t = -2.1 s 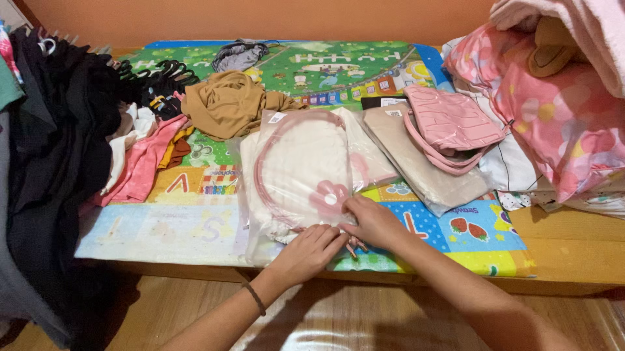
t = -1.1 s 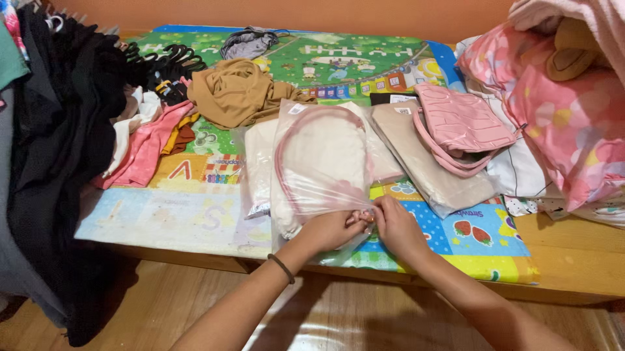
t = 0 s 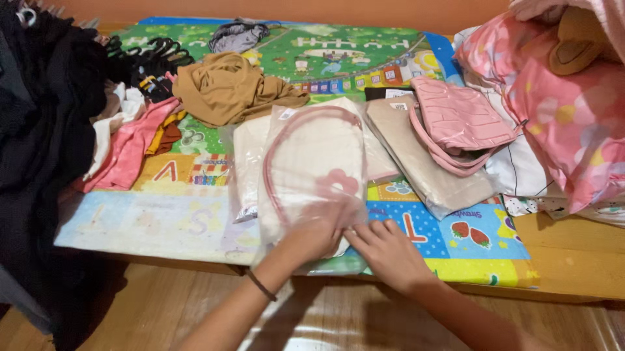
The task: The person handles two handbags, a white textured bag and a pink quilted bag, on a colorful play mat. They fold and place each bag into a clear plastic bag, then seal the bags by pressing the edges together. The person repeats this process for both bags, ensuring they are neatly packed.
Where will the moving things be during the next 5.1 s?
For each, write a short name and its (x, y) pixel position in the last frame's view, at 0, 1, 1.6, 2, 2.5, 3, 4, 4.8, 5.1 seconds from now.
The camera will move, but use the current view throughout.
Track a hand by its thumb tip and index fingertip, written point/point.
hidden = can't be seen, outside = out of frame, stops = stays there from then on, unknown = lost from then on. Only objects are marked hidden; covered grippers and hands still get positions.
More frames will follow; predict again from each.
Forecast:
white handbag with pink strap and flower: (314, 175) (325, 171) (324, 159) (333, 160) (336, 160) (330, 164) (307, 139) stops
clear plastic bag with QR label: (312, 185) (323, 180) (324, 168) (332, 168) (335, 169) (329, 172) (308, 147) (301, 144) (304, 151)
left hand: (341, 226)/(344, 206) (331, 244)/(335, 208) (325, 235)/(336, 212) (334, 229)/(340, 200) (326, 238)/(329, 204) (358, 263)/(367, 239) (319, 217)/(316, 215) (318, 223)/(315, 216) (282, 235)/(288, 222)
right hand: (366, 251)/(348, 229) (391, 228)/(385, 219) (389, 215)/(379, 202) (413, 203)/(402, 183) (402, 215)/(393, 196) (404, 240)/(390, 217) (329, 199)/(313, 185) (331, 211)/(323, 195) (368, 209)/(363, 199)

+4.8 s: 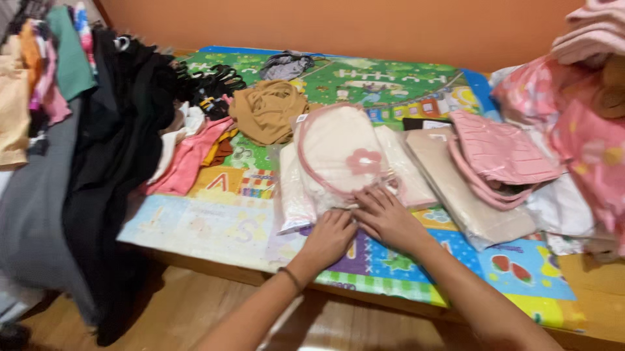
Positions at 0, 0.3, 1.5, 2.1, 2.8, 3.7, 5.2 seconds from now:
white handbag with pink strap and flower: (341, 154) (342, 158) (357, 174) (358, 177) (353, 177) (352, 177) (355, 184)
clear plastic bag with QR label: (340, 162) (341, 168) (357, 182) (357, 188) (353, 181) (352, 181) (355, 187)
left hand: (350, 236)/(348, 230) (316, 245)/(323, 233) (310, 276)/(310, 269) (329, 271)/(336, 254) (326, 231)/(324, 231) (323, 225)/(317, 237) (313, 220)/(311, 206)
right hand: (363, 226)/(357, 210) (399, 228)/(394, 217) (423, 260)/(414, 252) (422, 259)/(425, 253) (415, 231)/(412, 226) (404, 223)/(402, 219) (388, 253)/(370, 231)

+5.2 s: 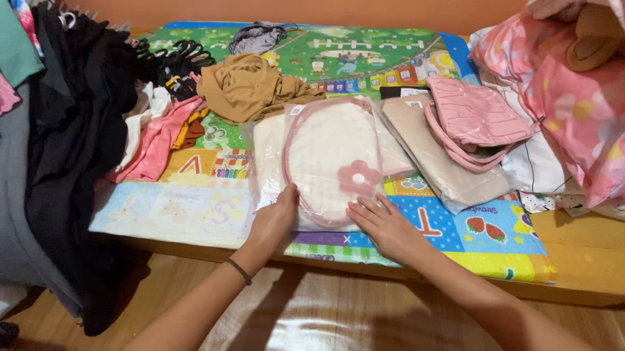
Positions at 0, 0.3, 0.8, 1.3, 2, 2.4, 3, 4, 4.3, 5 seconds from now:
white handbag with pink strap and flower: (333, 163) (334, 166) (364, 148) (384, 188) (357, 190) (360, 192) (359, 186) (349, 183) (344, 190) (338, 204)
clear plastic bag with QR label: (333, 166) (333, 170) (363, 156) (392, 190) (362, 195) (364, 196) (366, 191) (359, 192) (358, 196) (345, 211)
left hand: (292, 202)/(290, 189) (279, 175)/(266, 169) (332, 194)/(327, 186) (304, 183)/(308, 184) (350, 207)/(328, 173) (356, 199)/(335, 166) (329, 181)/(315, 156) (401, 220)/(392, 183) (447, 227)/(438, 196) (407, 156)/(399, 154)
right hand: (368, 230)/(349, 209) (381, 207)/(389, 186) (417, 160)/(414, 154) (428, 145)/(422, 122) (413, 203)/(417, 176) (394, 193)/(401, 167) (382, 168)/(383, 148) (465, 186)/(467, 188) (462, 197)/(463, 201) (446, 211)/(440, 205)

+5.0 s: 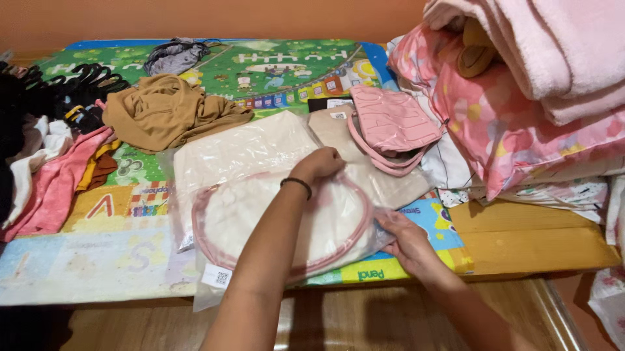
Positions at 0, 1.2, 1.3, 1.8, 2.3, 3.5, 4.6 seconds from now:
white handbag with pink strap and flower: (281, 222) (322, 251) (323, 252) (323, 255) (323, 249) (301, 174) (260, 182)
clear plastic bag with QR label: (289, 228) (321, 248) (322, 249) (322, 252) (322, 247) (305, 177) (267, 197)
left hand: (345, 164)/(338, 163) (338, 158)/(331, 164) (339, 158)/(332, 162) (348, 159)/(340, 159) (356, 158)/(349, 157) (226, 166)/(207, 149) (272, 258)/(266, 254)
right hand: (383, 216)/(378, 210) (357, 176)/(359, 173) (357, 177)/(360, 178) (367, 186)/(367, 187) (376, 189)/(378, 193) (385, 185)/(380, 181) (272, 246)/(247, 229)

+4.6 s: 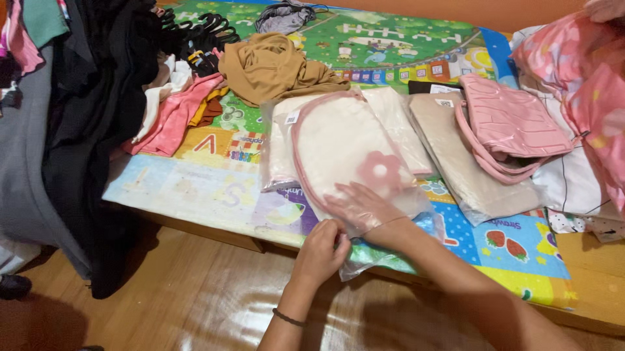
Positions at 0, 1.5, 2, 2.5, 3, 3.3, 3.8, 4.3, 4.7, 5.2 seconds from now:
white handbag with pink strap and flower: (347, 159) (339, 161) (333, 158) (335, 161) (340, 162) (336, 160) (330, 159) (335, 165) (331, 161) (331, 157)
clear plastic bag with QR label: (351, 175) (338, 174) (335, 173) (335, 174) (341, 177) (336, 176) (331, 173) (336, 179) (333, 174) (330, 161)
left hand: (345, 236)/(340, 231) (303, 226)/(300, 224) (352, 225)/(364, 190) (309, 194)/(300, 170) (307, 189)/(286, 167) (301, 181)/(281, 164) (286, 180)/(283, 153) (328, 244)/(347, 220) (287, 274)/(314, 238) (294, 226)/(300, 219)
right hand: (344, 225)/(325, 203) (328, 200)/(320, 189) (400, 257)/(379, 236) (369, 262)/(363, 243) (320, 199)/(322, 191) (306, 200)/(305, 192) (310, 243)/(309, 232) (374, 238)/(357, 220) (420, 255)/(378, 238) (399, 224)/(391, 221)

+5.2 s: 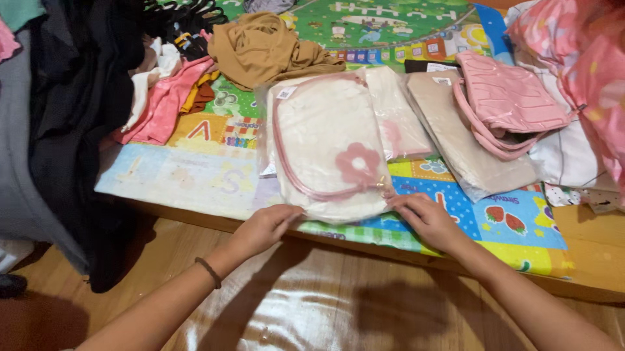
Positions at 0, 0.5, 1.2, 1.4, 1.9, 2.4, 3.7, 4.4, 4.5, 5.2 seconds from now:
left hand: (295, 217)/(301, 210) (295, 197)/(294, 203) (289, 196)/(286, 200) (288, 197)/(285, 200) (286, 195)/(284, 198) (291, 209)/(289, 202) (307, 216)/(300, 213) stops
right hand: (400, 211)/(393, 209) (386, 185)/(393, 187) (387, 203)/(390, 191) (386, 196)/(386, 193) (383, 184)/(384, 183) (316, 209)/(311, 206) (327, 195)/(324, 194) (327, 204)/(328, 200) (338, 196)/(337, 191) (352, 210)/(351, 209)

